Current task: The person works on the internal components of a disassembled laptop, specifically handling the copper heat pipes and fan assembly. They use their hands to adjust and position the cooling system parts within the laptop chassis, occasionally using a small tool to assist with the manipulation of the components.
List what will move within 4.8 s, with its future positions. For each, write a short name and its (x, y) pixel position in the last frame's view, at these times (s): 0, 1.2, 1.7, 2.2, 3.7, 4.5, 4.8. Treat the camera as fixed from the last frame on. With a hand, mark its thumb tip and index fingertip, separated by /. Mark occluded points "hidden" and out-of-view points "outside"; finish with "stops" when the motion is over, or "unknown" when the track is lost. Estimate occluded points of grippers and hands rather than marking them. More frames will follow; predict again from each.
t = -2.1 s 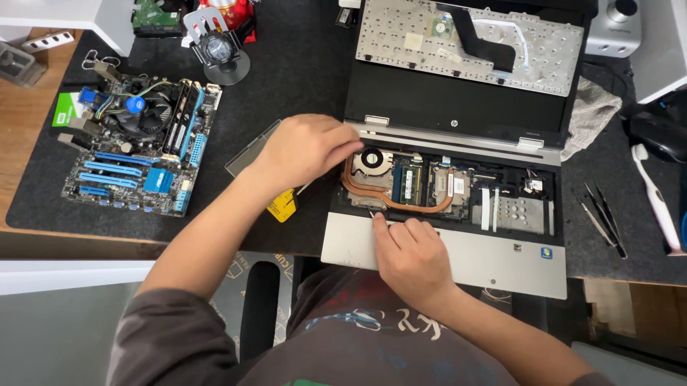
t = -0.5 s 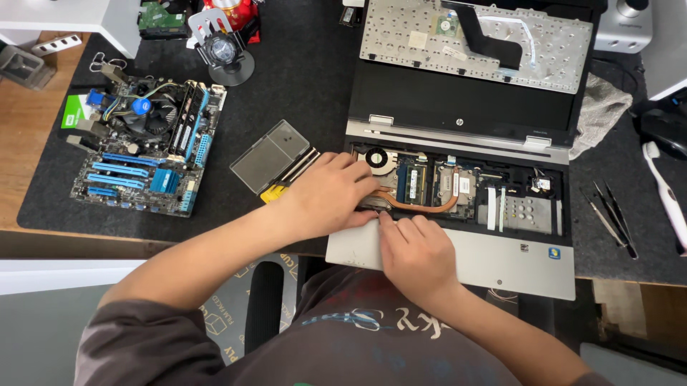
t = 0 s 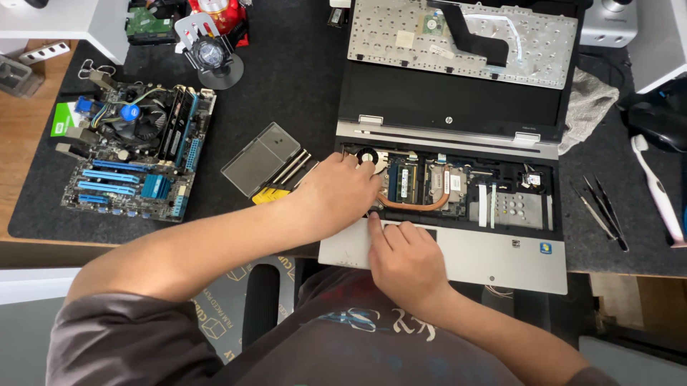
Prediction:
small silver screwdriver: (370, 216) (394, 216) (413, 214) (420, 216) (366, 157) (357, 161) (353, 163)
left hand: (365, 197)/(364, 186) (351, 191)/(351, 177) (357, 236)/(355, 213) (386, 277)/(372, 209) (380, 269)/(379, 204) stops
right hand: (378, 240)/(372, 219) (412, 230)/(402, 220) (424, 215)/(421, 209) (436, 222)/(431, 217) (370, 147)/(387, 150) (354, 159)/(372, 160) (356, 160)/(371, 160)

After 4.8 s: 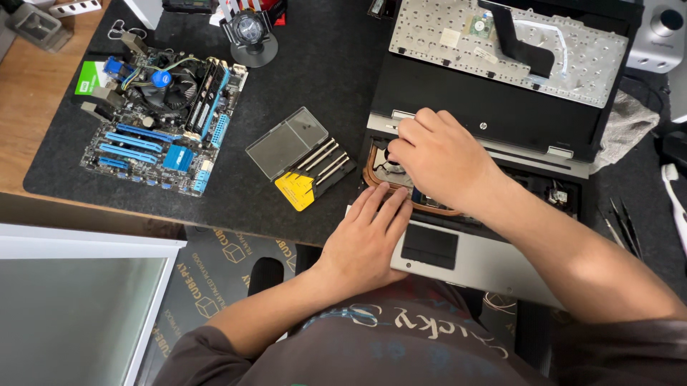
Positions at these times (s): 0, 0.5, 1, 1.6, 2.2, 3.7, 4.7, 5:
small silver screwdriver: (389, 157) (387, 156) hidden hidden (444, 211) (500, 205) (526, 206) (531, 172)
left hand: (407, 267)/(410, 203) (405, 269)/(409, 204) (406, 269)/(410, 205) (396, 217)/(389, 180) (409, 198)/(411, 137) (416, 220)/(411, 202) (467, 272)/(479, 198) (479, 265)/(482, 199)
right hand: (392, 154)/(407, 156) (388, 156)/(404, 157) (376, 156)/(395, 150) (410, 129)/(423, 132) (458, 208)/(462, 213) (507, 203)/(500, 214) (528, 202)/(531, 205) (541, 171)/(546, 168)

